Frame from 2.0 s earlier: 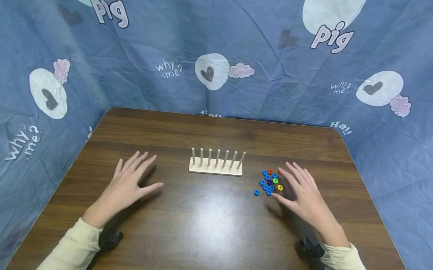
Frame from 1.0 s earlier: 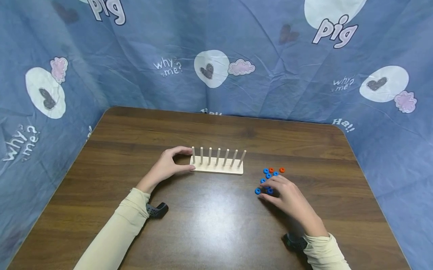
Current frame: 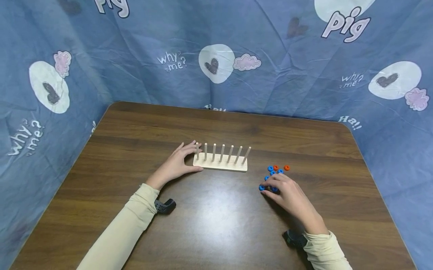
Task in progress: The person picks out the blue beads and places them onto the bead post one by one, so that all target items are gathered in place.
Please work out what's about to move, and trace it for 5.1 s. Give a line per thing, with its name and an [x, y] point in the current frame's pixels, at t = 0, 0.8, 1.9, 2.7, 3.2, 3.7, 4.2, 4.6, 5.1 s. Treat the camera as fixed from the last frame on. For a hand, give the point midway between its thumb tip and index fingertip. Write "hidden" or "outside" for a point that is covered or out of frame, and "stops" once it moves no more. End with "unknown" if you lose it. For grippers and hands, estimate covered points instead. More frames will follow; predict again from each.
blue ring bead: [261, 187] [260, 185] [224, 161] [206, 146] [199, 142] [198, 144] [197, 146] [198, 158] [198, 158]
right hand: [254, 188] [254, 185] [217, 162] [200, 146] [192, 143] stops

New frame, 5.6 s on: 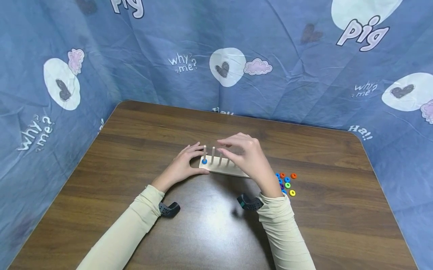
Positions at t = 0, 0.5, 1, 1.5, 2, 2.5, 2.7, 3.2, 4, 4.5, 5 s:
blue ring bead: [273, 186] [273, 186] [273, 186] [273, 186] [273, 185] [272, 185] [272, 184] [272, 183] [267, 178] [264, 177] [254, 171]
right hand: [212, 147] [242, 153] [259, 171] [263, 184] [264, 185] [264, 185] [264, 184] [263, 184] [259, 178] [255, 178] [246, 172]

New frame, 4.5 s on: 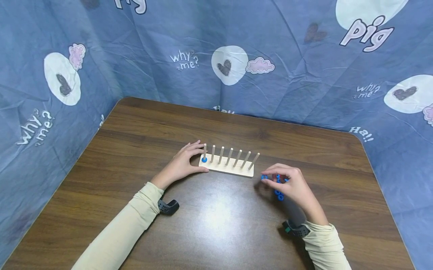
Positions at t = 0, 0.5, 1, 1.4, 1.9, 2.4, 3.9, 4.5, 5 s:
blue ring bead: [264, 177] [255, 170] [236, 159] [219, 149] [207, 144] [205, 146] [204, 159] stops
right hand: [256, 177] [246, 171] [228, 159] [212, 149] [199, 145] [198, 146] [199, 146] [201, 147] [212, 147]

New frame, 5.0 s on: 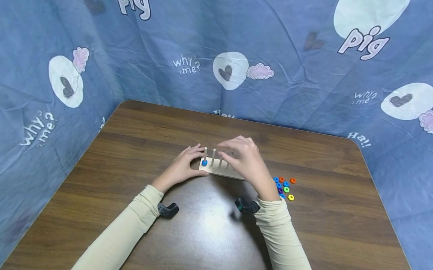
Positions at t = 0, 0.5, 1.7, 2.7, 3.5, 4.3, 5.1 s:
blue ring bead: [276, 179] hidden hidden [275, 180] [274, 176] [268, 164] [236, 148]
right hand: [213, 150] [235, 153] [266, 174] [268, 179] [266, 175] [260, 164] [229, 149]

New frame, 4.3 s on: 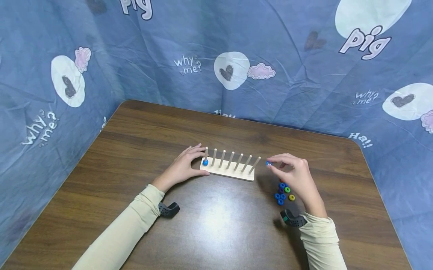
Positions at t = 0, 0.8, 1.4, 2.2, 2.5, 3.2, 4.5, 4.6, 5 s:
blue ring bead: [269, 164] [238, 148] [212, 147] [207, 147] [206, 147] [206, 147] [205, 161] stops
right hand: [261, 164] [230, 149] [205, 147] [200, 147] [200, 147] [200, 147] [201, 148] [202, 148] [208, 151]

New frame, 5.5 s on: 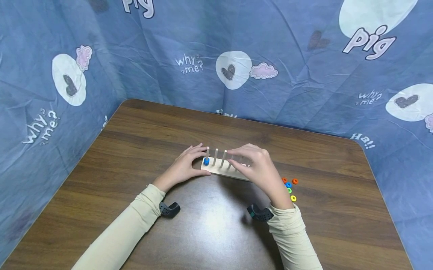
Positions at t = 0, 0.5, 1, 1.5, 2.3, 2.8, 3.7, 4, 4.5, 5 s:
blue ring bead: [278, 197] [278, 197] [278, 197] [279, 197] [279, 197] [278, 196] [276, 190] [273, 187] [265, 174] [253, 163]
right hand: [222, 157] [239, 164] [254, 176] [265, 188] [271, 196] [270, 196] [268, 189] [266, 185] [257, 175] [246, 164]

